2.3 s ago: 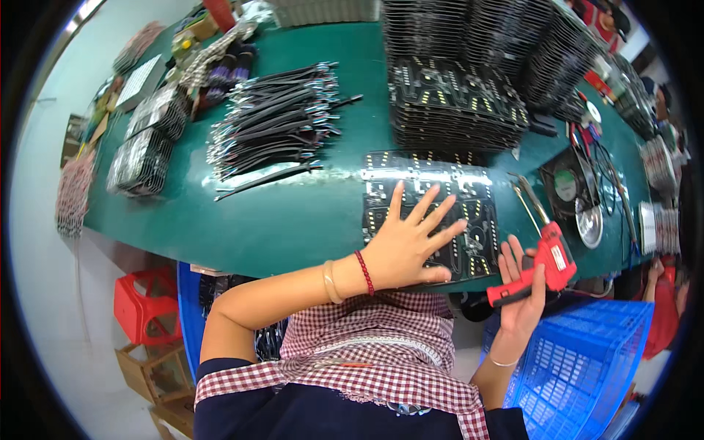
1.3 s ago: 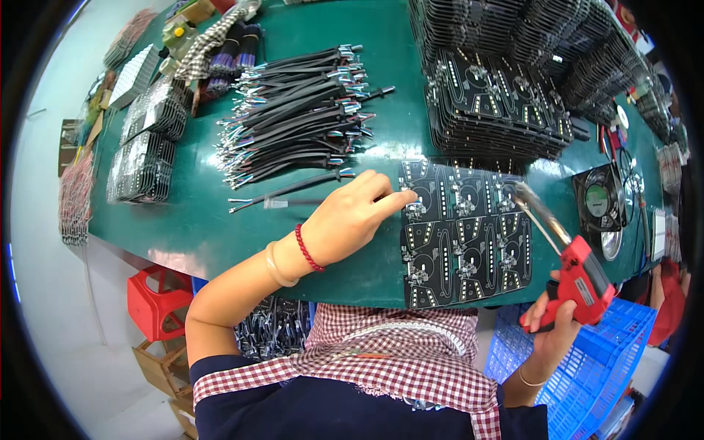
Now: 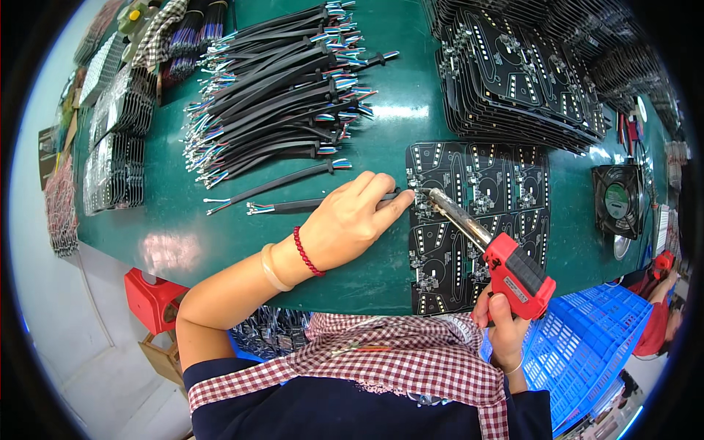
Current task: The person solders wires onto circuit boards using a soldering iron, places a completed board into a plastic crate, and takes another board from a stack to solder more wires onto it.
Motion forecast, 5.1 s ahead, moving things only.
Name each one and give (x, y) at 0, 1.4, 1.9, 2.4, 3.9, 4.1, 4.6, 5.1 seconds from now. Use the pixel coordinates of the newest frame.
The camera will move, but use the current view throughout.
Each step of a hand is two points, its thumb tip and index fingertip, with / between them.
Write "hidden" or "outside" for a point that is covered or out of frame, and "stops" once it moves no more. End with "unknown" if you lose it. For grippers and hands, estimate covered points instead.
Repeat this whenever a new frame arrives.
red soldering gun: (513, 272) (511, 277) (512, 279) (508, 281) (520, 268) (521, 267) (535, 261) (558, 264)
left hand: (381, 211)/(412, 193) (388, 215)/(411, 194) (384, 212)/(410, 193) (386, 215)/(409, 195) (385, 214)/(408, 198) (384, 213)/(405, 198) (386, 215)/(406, 198) (380, 214)/(396, 194)
right hand: (495, 295)/(487, 283) (483, 299)/(484, 289) (487, 300)/(485, 284) (485, 299)/(480, 292) (499, 293)/(495, 279) (500, 291)/(498, 285) (513, 284)/(503, 273) (540, 286)/(527, 270)

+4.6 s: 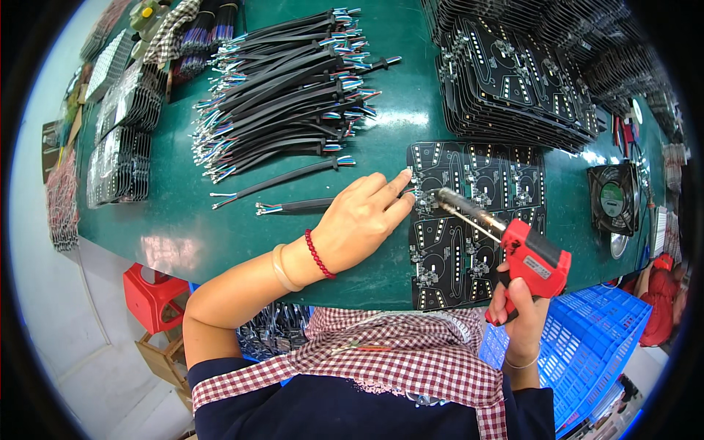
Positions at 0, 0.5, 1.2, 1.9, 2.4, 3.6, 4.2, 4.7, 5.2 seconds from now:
red soldering gun: (532, 256) (555, 258) (581, 270) (578, 272) (543, 261) (541, 266) (540, 268) (543, 268) (546, 267)
black sleeved wire harness: (284, 177) (284, 177) (336, 203) (373, 188) (376, 174) (376, 179) (378, 180) (379, 182) (379, 188)
left hand: (387, 212)/(406, 195) (381, 211)/(397, 191) (426, 216)/(447, 201) (436, 206)/(461, 196) (438, 196)/(463, 190) (437, 198)/(461, 191) stops
right hand: (512, 278)/(501, 268) (538, 280)/(524, 265) (568, 286)/(553, 270) (566, 289)/(550, 274) (523, 281)/(521, 269) (522, 285)/(518, 275) (519, 286)/(513, 279) (524, 285)/(518, 280) (527, 285)/(522, 274)

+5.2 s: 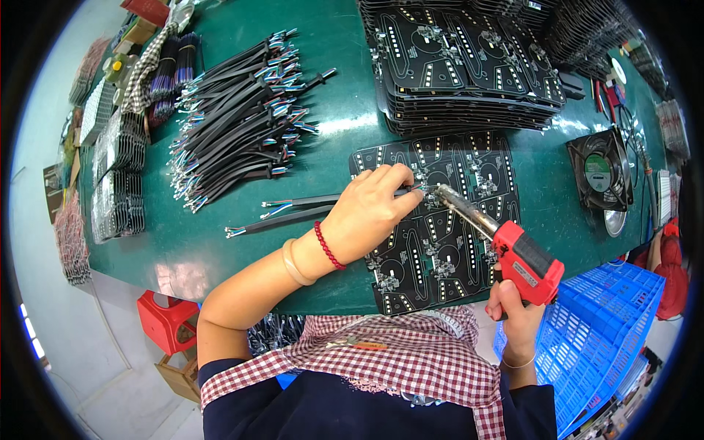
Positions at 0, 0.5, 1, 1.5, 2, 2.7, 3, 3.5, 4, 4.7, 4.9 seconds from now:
red soldering gun: (524, 258) (530, 245) (538, 229) (574, 227) (575, 207) (585, 252) (588, 261) (569, 266) (559, 267) (529, 272) (525, 273)
black sleeved wire harness: (329, 199) (329, 200) (330, 200) (331, 198) (325, 197) (322, 214) stops
black sleeved wire harness: hidden hidden hidden hidden hidden hidden (300, 129) (324, 215) (348, 202) stops
left hand: (395, 205)/(418, 195) (397, 203)/(417, 194) (397, 204)/(418, 195) (396, 205)/(416, 196) (385, 206)/(407, 198) (291, 123)/(291, 115) (288, 141)/(297, 130) (419, 201)/(437, 191) (420, 209)/(441, 199) stops
right hand: (502, 280)/(499, 268) (514, 268)/(509, 262) (527, 250)/(515, 249) (562, 251)/(545, 233) (569, 239)/(547, 216) (567, 272)/(555, 244) (571, 279)/(560, 253) (550, 285)/(542, 263) (537, 287)/(530, 268) (508, 291)/(506, 277) (504, 291)/(501, 288)

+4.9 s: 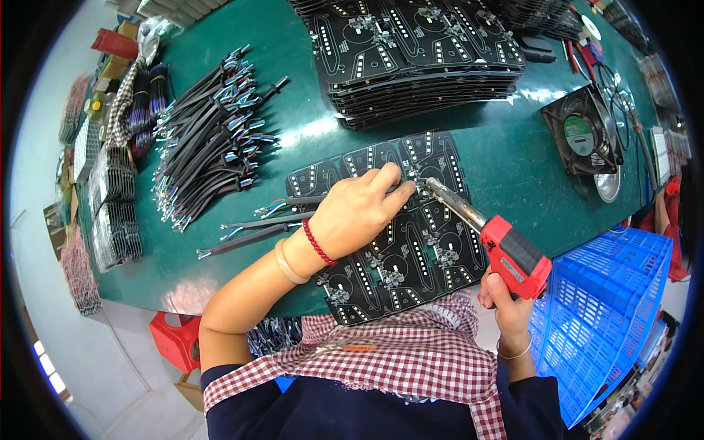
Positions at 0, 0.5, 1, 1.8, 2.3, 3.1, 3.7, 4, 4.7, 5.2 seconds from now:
red soldering gun: (512, 254) (510, 257) (525, 256) (513, 260) (526, 256) (522, 249) (529, 248) (520, 251) (535, 233) (540, 226)
right hand: (491, 276)/(488, 273) (490, 275)/(488, 281) (500, 276)/(497, 260) (489, 279)/(487, 274) (502, 276)/(500, 258) (508, 265)/(501, 283) (507, 269)/(504, 252) (502, 273)/(501, 269) (517, 257)/(512, 245) (524, 250)/(518, 242)

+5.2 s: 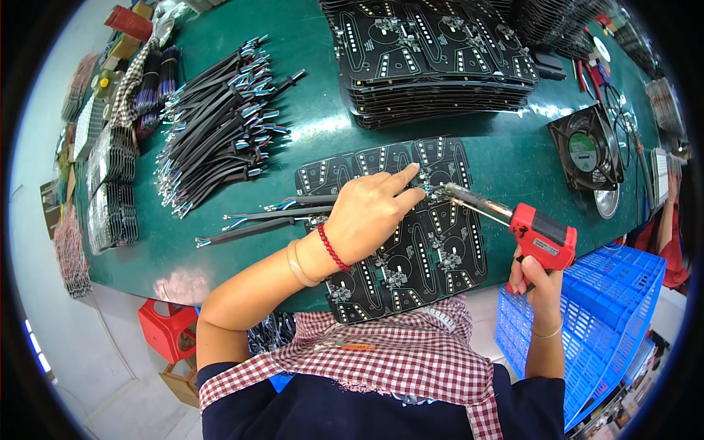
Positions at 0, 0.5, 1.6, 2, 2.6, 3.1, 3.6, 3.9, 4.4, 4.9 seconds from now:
red soldering gun: (540, 235) (537, 234) (557, 240) (576, 259) (566, 283) (459, 300) (445, 283) (443, 291) (494, 299) (481, 315)
black sleeved wire harness: (330, 199) (329, 199) (330, 198) (353, 191) stops
black sleeved wire harness: hidden hidden hidden hidden (188, 204) (282, 280) (258, 281) (259, 313) (252, 280) (255, 295)
left hand: (399, 205)/(416, 192) (400, 205)/(416, 193) (397, 207)/(417, 193) (311, 161)/(316, 141) (258, 206)/(262, 187) (371, 330)/(374, 318) (358, 305)/(353, 302) (352, 313)/(352, 309) (330, 279)/(335, 271) (319, 295)/(328, 288)
right hand: (524, 257)/(518, 250) (522, 256)/(516, 247) (544, 264)/(527, 251) (564, 273)/(544, 259) (537, 306)/(526, 268) (397, 326)/(402, 310) (379, 307)/(387, 294) (386, 313)/(396, 293) (453, 318)/(461, 280) (461, 339)/(457, 312)

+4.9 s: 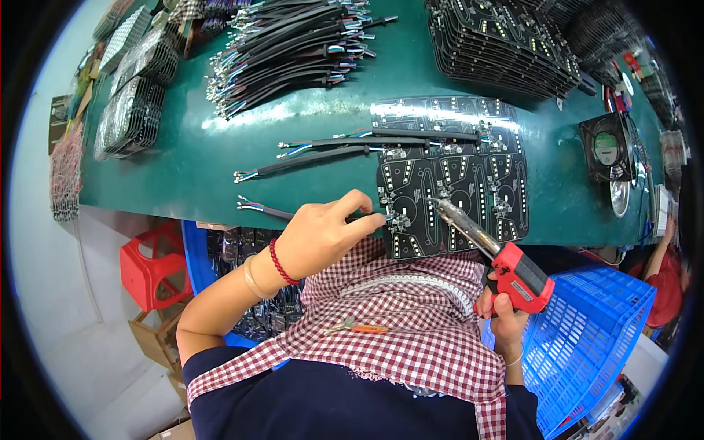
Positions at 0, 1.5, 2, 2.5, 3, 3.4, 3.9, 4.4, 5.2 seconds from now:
red soldering gun: (519, 275) (503, 284) (493, 286) (495, 285) (495, 286) (494, 287) (498, 281) (500, 274) (530, 267)
left hand: (361, 229)/(377, 220) (361, 225)/(380, 211) (363, 225)/(380, 211) (366, 226)/(381, 212) (365, 228)/(379, 213) (367, 228)/(381, 215) (366, 228)/(379, 215) (366, 230)/(379, 215) (372, 237)/(386, 209)
right hand: (501, 296)/(493, 274) (472, 303)/(472, 297) (460, 303)/(462, 298) (464, 305)/(464, 304) (465, 305)/(465, 302) (461, 305)/(462, 304) (471, 302)/(470, 296) (479, 292)/(473, 295) (509, 287)/(499, 265)

